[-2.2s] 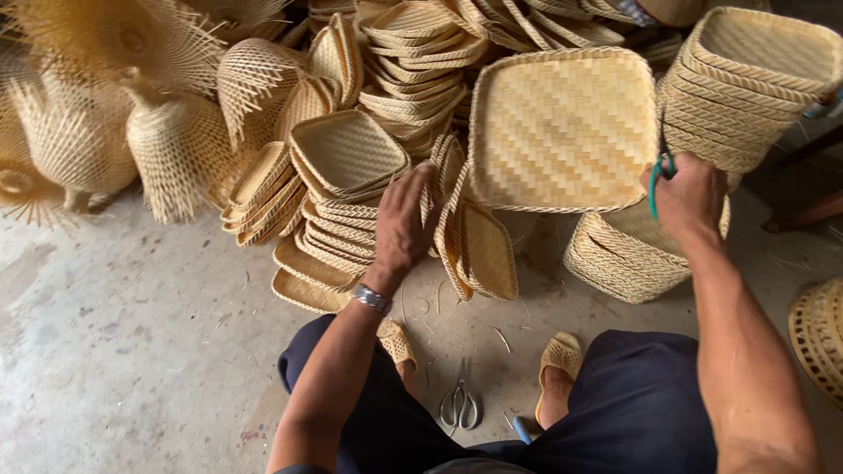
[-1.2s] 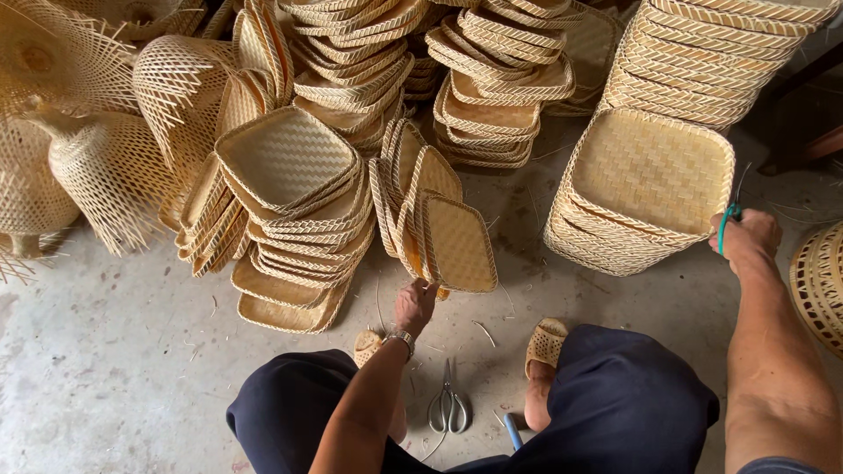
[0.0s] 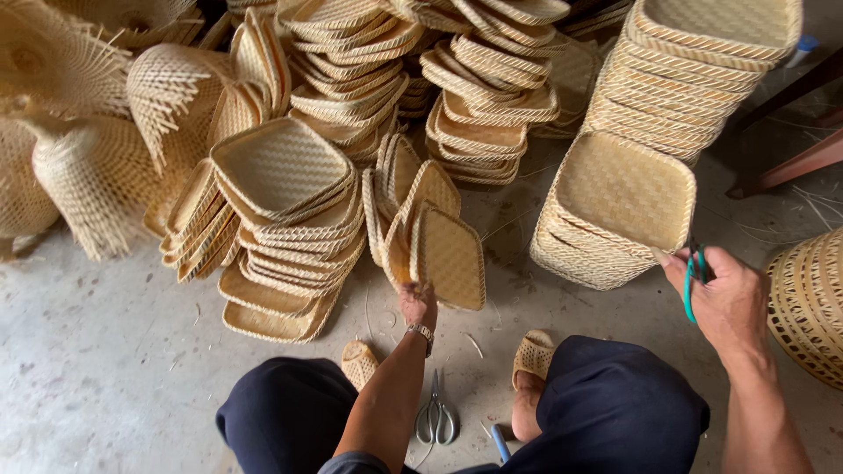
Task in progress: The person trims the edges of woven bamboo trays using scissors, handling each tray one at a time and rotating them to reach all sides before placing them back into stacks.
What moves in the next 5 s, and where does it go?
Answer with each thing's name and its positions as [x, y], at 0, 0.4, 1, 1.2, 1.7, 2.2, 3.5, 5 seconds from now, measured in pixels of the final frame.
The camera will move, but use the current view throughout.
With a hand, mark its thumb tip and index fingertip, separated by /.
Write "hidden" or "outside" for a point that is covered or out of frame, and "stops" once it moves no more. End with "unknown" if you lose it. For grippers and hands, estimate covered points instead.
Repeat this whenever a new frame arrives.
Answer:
square woven bamboo tray: [421, 211] [414, 217] [382, 220] [387, 187] [440, 161] [456, 178] [406, 202] [400, 201]
green-handled scissors: [693, 265] [563, 265] [541, 218] [538, 207] [556, 196] [574, 202] [525, 233] [521, 235]
left hand: [427, 279]/[417, 284] [419, 272]/[410, 267] [317, 223]/[308, 204] [295, 223]/[273, 190] [321, 246]/[315, 216] [272, 244]/[310, 211] [295, 247]/[297, 228] [287, 248]/[289, 229]
right hand: [662, 259]/[682, 269] [545, 274]/[583, 265] [518, 229]/[532, 234] [512, 215]/[522, 221] [528, 199]/[533, 211] [544, 204]/[547, 215] [531, 244]/[511, 255] [525, 252]/[508, 262]

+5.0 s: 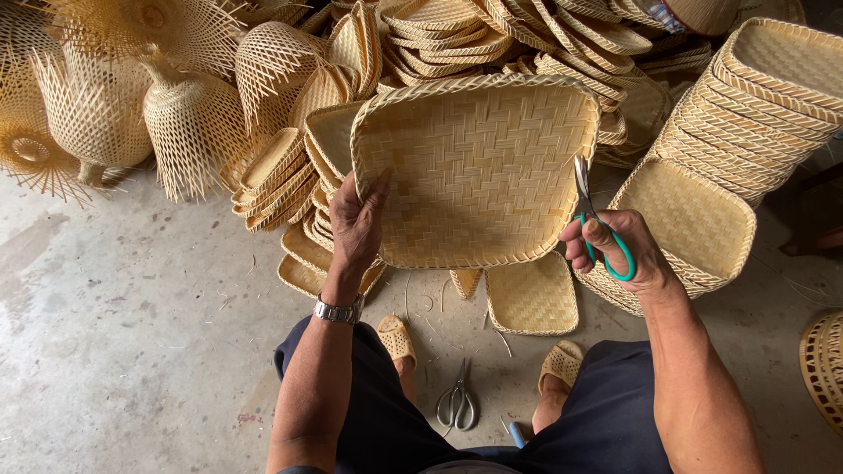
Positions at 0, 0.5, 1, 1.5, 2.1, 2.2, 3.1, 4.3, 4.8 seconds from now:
square woven bamboo tray: [474, 172] [475, 174] [473, 172] [472, 170] [466, 173] [458, 167] [479, 176] [517, 210] [475, 172]
green-handled scissors: [589, 213] [589, 213] [589, 212] [588, 210] [587, 216] [576, 227] [603, 206] [623, 201] [662, 180]
left hand: [387, 182]/[390, 167] [388, 185]/[390, 168] [385, 183]/[386, 164] [385, 186]/[387, 167] [379, 184]/[383, 167] [376, 184]/[380, 165] [396, 182]/[397, 169] [402, 150]/[389, 138] [375, 167]/[391, 165]
right hand: [592, 226]/[569, 239] [594, 223]/[570, 237] [592, 225]/[569, 239] [588, 220]/[570, 237] [584, 227]/[571, 247] [565, 243]/[561, 248] [573, 201]/[585, 212] [594, 208]/[601, 210] [638, 173]/[628, 189]

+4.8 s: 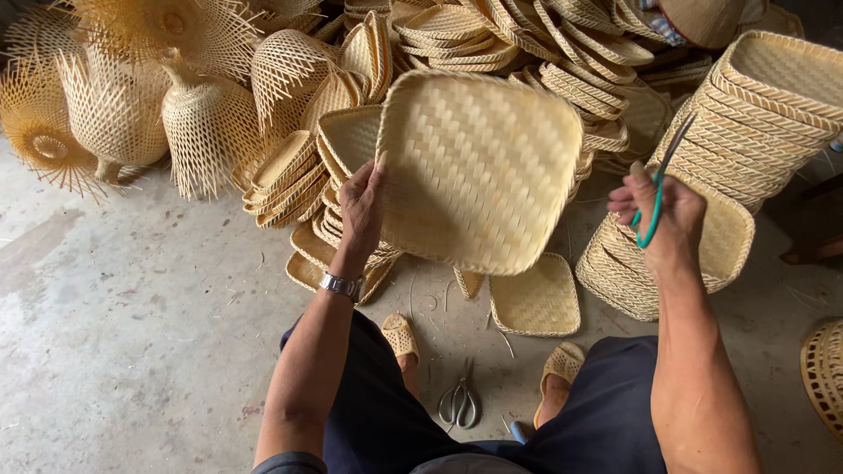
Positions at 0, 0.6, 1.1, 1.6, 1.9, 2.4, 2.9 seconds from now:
square woven bamboo tray: [478, 172] [465, 133] [486, 172] [491, 195] [492, 190] [485, 165] [444, 145]
green-handled scissors: [657, 180] [589, 188] [626, 185] [633, 188] [636, 187] [644, 190] [561, 217]
left hand: [383, 165]/[398, 164] [373, 174]/[388, 161] [382, 119]/[394, 123] [396, 140]/[400, 153] [367, 131]/[385, 148] [409, 166]/[413, 160] [452, 184]/[454, 165]
right hand: [635, 174]/[626, 190] [558, 193]/[562, 200] [597, 193]/[600, 202] [603, 192]/[608, 202] [605, 192]/[610, 199] [603, 189]/[634, 198] [531, 234]/[578, 221]

